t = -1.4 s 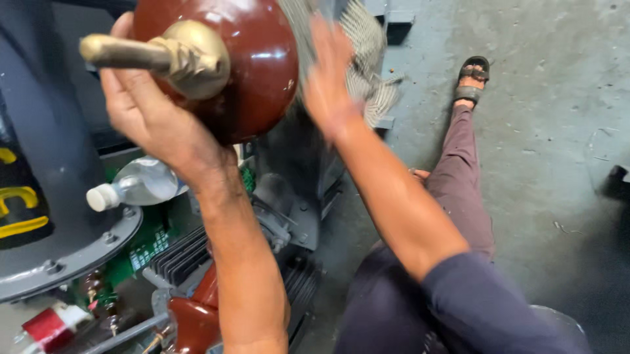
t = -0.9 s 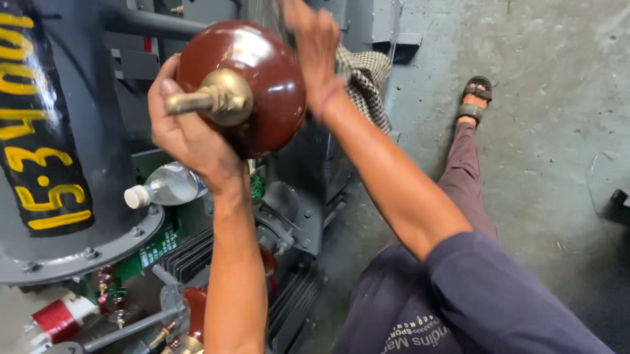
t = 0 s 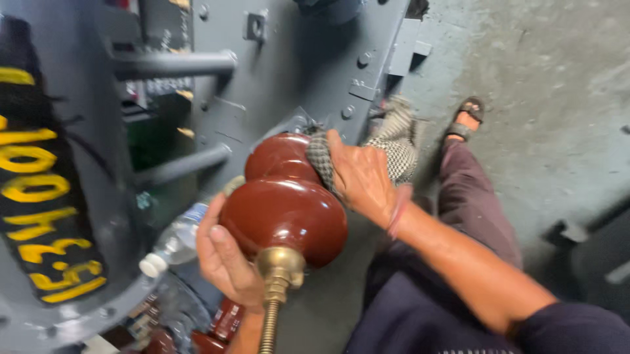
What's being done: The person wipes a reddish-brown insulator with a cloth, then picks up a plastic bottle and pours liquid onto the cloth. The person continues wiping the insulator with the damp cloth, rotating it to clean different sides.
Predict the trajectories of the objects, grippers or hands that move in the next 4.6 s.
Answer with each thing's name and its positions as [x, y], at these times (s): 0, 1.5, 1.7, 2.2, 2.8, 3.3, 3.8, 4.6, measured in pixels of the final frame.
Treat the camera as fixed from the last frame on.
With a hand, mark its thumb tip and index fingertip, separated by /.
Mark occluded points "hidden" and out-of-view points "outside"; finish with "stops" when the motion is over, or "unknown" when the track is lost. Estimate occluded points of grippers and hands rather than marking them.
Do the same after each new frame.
checkered cloth: [379, 152] [381, 156] [343, 128] [375, 130] [309, 124] [324, 118] [368, 122] [333, 124]
left hand: [213, 230]/[219, 198] [226, 249]/[231, 221] [226, 246]/[235, 218] [243, 245]/[245, 218] [253, 231]/[252, 209] [248, 222]/[240, 204] [244, 227]/[245, 204] [226, 234]/[232, 203]
right hand: [338, 172]/[341, 151] [372, 189]/[362, 171] [330, 154]/[331, 142] [340, 162]/[324, 127] [307, 143]/[311, 130] [322, 126]/[308, 117] [365, 163]/[365, 114] [311, 147]/[308, 124]

